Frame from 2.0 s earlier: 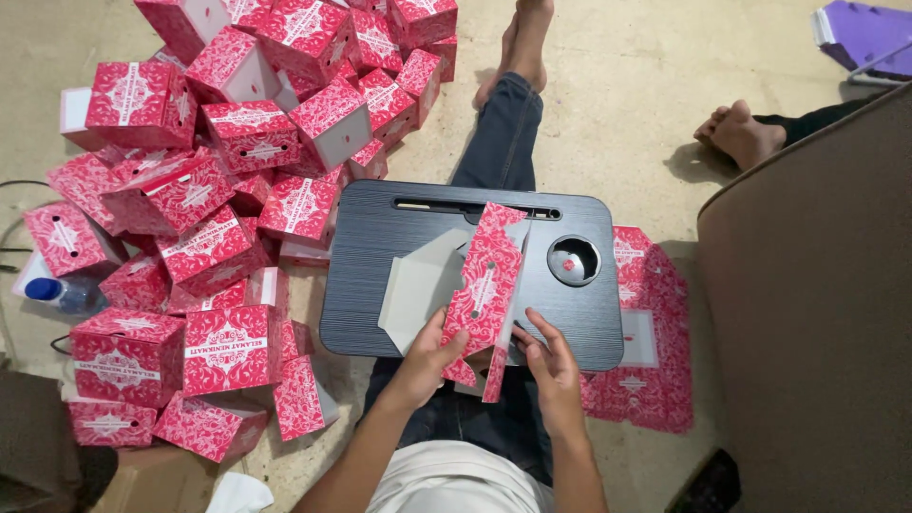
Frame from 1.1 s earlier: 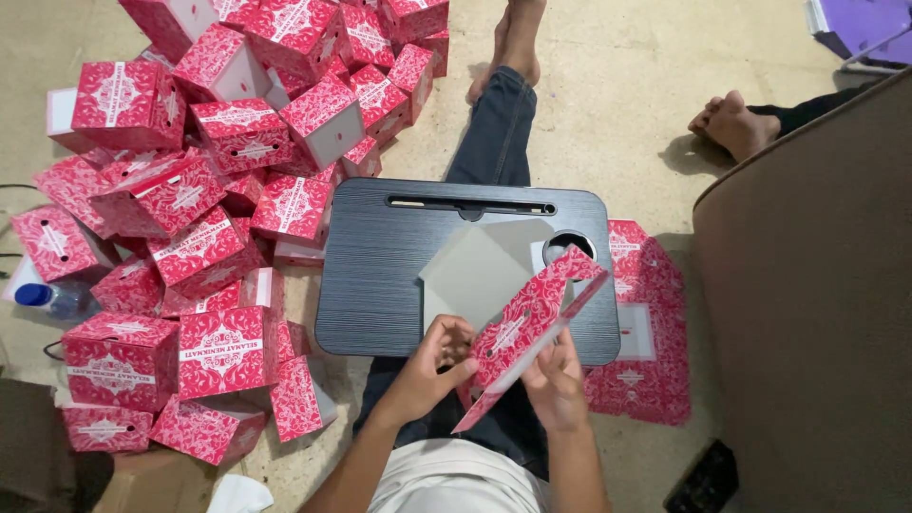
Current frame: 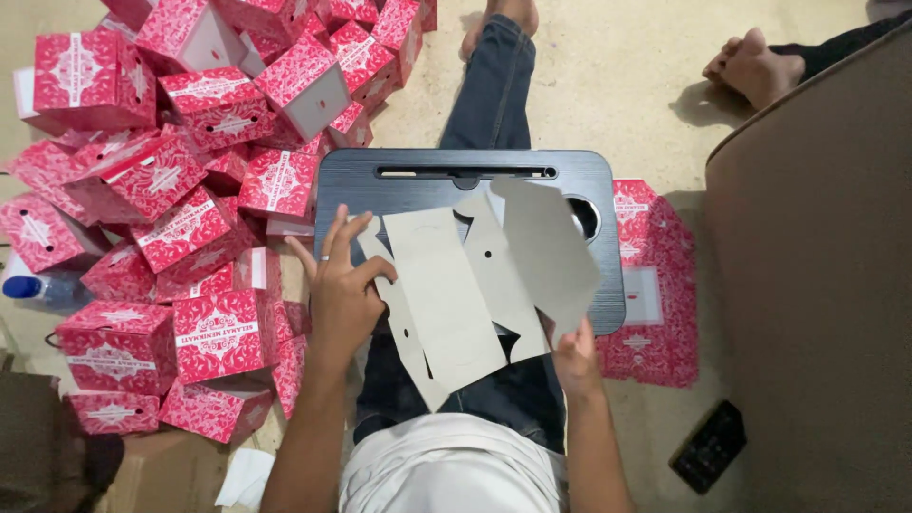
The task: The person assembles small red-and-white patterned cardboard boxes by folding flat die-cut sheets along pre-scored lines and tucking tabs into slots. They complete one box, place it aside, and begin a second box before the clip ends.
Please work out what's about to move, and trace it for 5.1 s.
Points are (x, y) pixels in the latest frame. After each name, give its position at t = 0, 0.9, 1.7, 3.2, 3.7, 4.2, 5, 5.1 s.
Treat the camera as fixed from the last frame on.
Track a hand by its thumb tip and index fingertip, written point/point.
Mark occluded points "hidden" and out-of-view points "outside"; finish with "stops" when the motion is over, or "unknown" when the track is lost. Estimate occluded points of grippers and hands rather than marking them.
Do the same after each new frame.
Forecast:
red-and-white patterned cardboard box blank: (477, 285) (484, 268) (414, 273) (416, 278) (428, 277) (457, 276) stops
left hand: (368, 272)/(389, 283) (456, 266)/(430, 206) (421, 276)/(424, 237) (440, 299)/(405, 244) (440, 296)/(392, 250) (474, 312)/(442, 252) (482, 314)/(472, 254) (483, 314)/(473, 254)
right hand: (579, 337)/(565, 301) (556, 322)/(549, 280) (425, 361)/(429, 307) (455, 371)/(466, 313) (453, 363)/(466, 305) (498, 330)/(517, 281) (489, 335)/(505, 293) (487, 334)/(505, 293)

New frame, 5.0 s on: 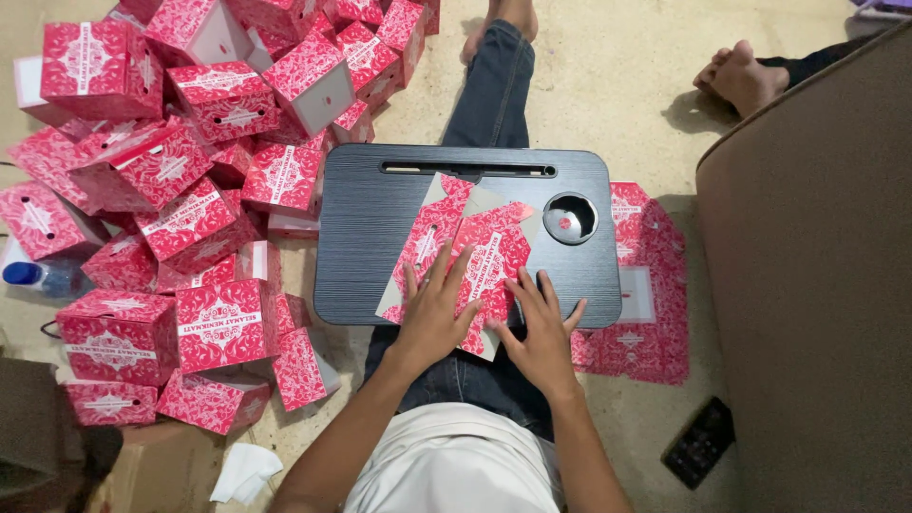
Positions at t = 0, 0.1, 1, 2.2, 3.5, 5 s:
red-and-white patterned cardboard box blank: (460, 264) (459, 263) (459, 256) (456, 259) (444, 237) (457, 233)
left hand: (481, 303)/(472, 245) (482, 303)/(474, 244) (497, 302)/(463, 249) (498, 312)/(459, 246) (479, 318)/(472, 269) (496, 325)/(485, 266)
right hand: (488, 325)/(503, 283) (486, 323)/(504, 283) (499, 326)/(495, 297) (502, 330)/(497, 304) (476, 325)/(475, 292) (499, 282)/(512, 237)

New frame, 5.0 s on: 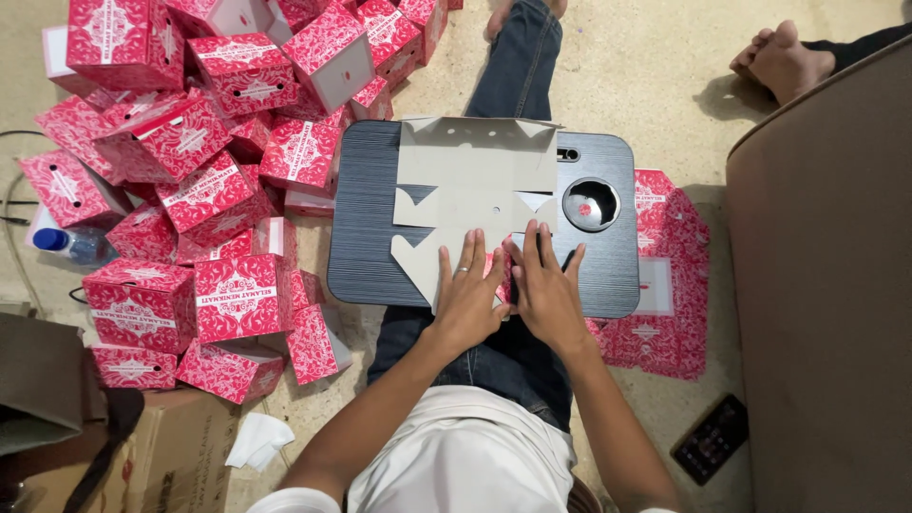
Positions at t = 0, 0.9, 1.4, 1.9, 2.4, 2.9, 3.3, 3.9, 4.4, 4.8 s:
red-and-white patterned cardboard box blank: (473, 217) (473, 218) (476, 222) (475, 221) (443, 233) (442, 219) (445, 213) (455, 213) (454, 212) (444, 212)
left hand: (510, 311)/(501, 251) (492, 304)/(491, 244) (491, 303)/(489, 246) (470, 288)/(479, 247) (494, 285)/(487, 239) (518, 303)/(496, 227) (500, 248)/(488, 231) (481, 239)/(491, 217) (492, 250)/(490, 218) (485, 247)/(487, 221)
right hand: (514, 268)/(530, 223) (500, 294)/(532, 233) (500, 259)/(529, 207) (467, 302)/(475, 259) (506, 269)/(506, 240) (557, 224)/(565, 200) (578, 252)/(577, 245) (488, 261)/(491, 231) (502, 249)/(514, 212) (531, 257)/(549, 211)

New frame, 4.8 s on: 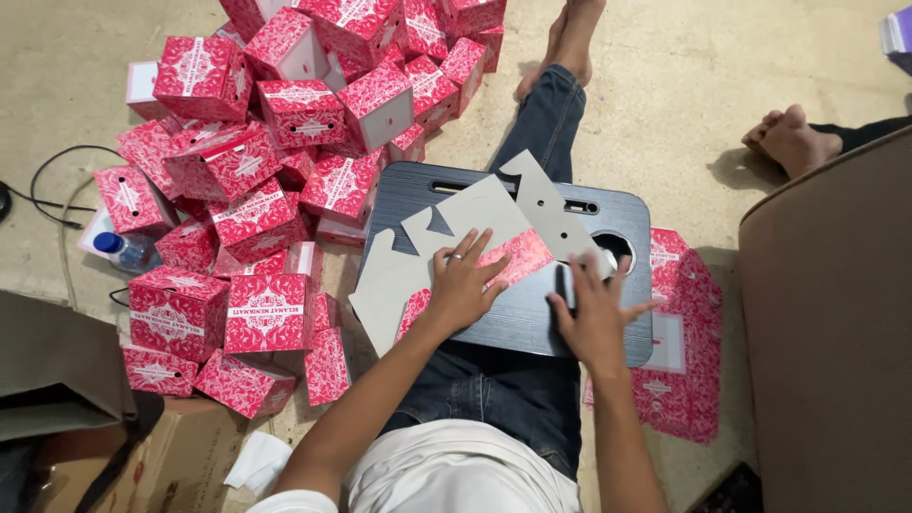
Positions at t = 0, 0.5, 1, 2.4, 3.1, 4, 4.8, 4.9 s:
red-and-white patterned cardboard box blank: (470, 249) (479, 246) (470, 252) (469, 237) (488, 226) (499, 238) stops
left hand: (505, 285)/(510, 261) (514, 302)/(522, 246) (479, 293)/(516, 259) (521, 304)/(532, 273) (511, 316)/(500, 305) (484, 313)/(499, 281) (497, 332)/(508, 285) (495, 336)/(501, 275)
right hand: (550, 298)/(569, 257) (584, 312)/(607, 274) (588, 328)/(591, 294) (548, 303)/(556, 286) (503, 355)/(500, 331) (479, 363)/(512, 313) (489, 355)/(514, 305) (493, 358)/(522, 309)

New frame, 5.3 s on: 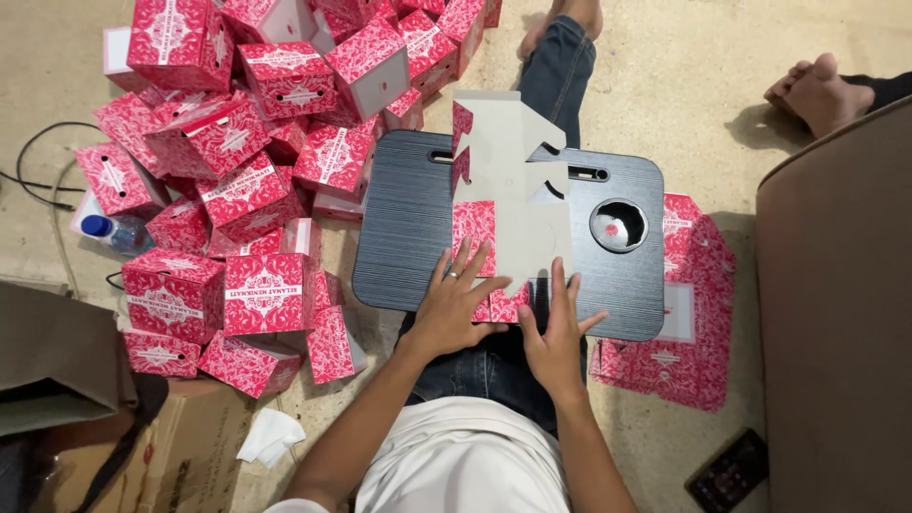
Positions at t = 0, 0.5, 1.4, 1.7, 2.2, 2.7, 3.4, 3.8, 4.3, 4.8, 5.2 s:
red-and-white patterned cardboard box blank: (506, 211) (519, 226) (511, 231) (513, 230) (511, 237) (513, 255) (509, 257) (510, 260) (505, 255) (513, 248) (486, 247)
left hand: (507, 335)/(507, 282) (493, 328)/(501, 308) (507, 286)/(517, 250) (510, 288)/(518, 249) (494, 288)/(503, 261) (494, 297)/(518, 249) (491, 300)/(513, 252) (492, 301)/(512, 253) (488, 292)/(510, 247) (467, 276)/(484, 239) (533, 298)/(552, 259)
right hand: (519, 306)/(556, 262) (536, 306)/(574, 268) (496, 338)/(515, 282) (510, 285)/(539, 235) (528, 315)/(545, 276) (512, 285)/(549, 237) (502, 299)/(548, 233) (503, 301)/(544, 238) (494, 335)/(490, 297) (468, 326)/(483, 286) (489, 346)/(486, 328)

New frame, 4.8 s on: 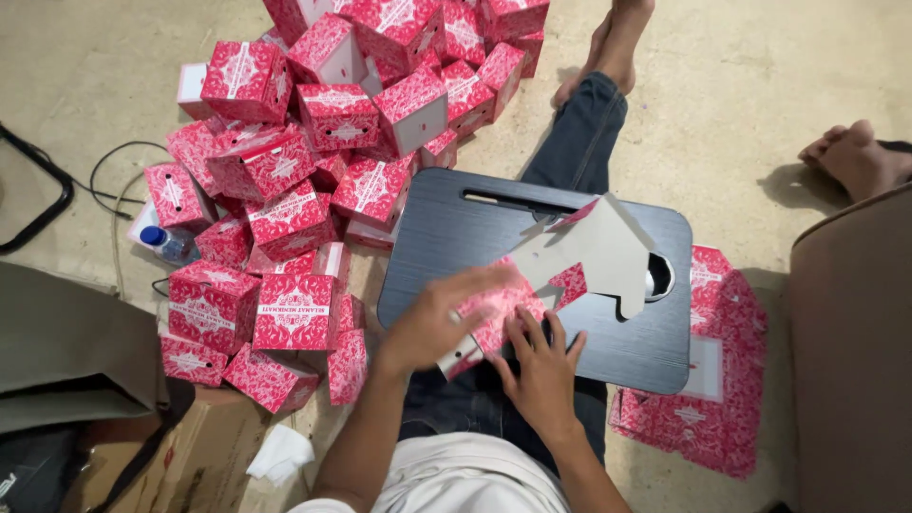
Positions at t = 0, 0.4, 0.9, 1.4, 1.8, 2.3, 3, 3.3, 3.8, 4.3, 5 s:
red-and-white patterned cardboard box blank: (542, 285) (514, 282) (504, 286) (498, 287) (505, 289) (494, 278) (500, 269) (502, 260) (500, 261) (500, 269) (505, 266)
left hand: (496, 307)/(515, 274) (557, 337)/(578, 299) (542, 342)/(555, 304) (545, 347)/(554, 320) (549, 346)/(558, 310) (541, 325)/(538, 316) (545, 332)/(556, 292) (554, 341)/(559, 309) (577, 363)/(565, 310) stops
right hand: (490, 357)/(508, 320) (508, 380)/(507, 362) (549, 356)/(588, 319) (538, 337)/(563, 297) (567, 320)/(594, 284) (582, 332)/(609, 304) (573, 366)/(625, 334) (573, 362)/(603, 328) (604, 344)/(618, 310) (582, 340)/(614, 300) (592, 323)/(615, 301)

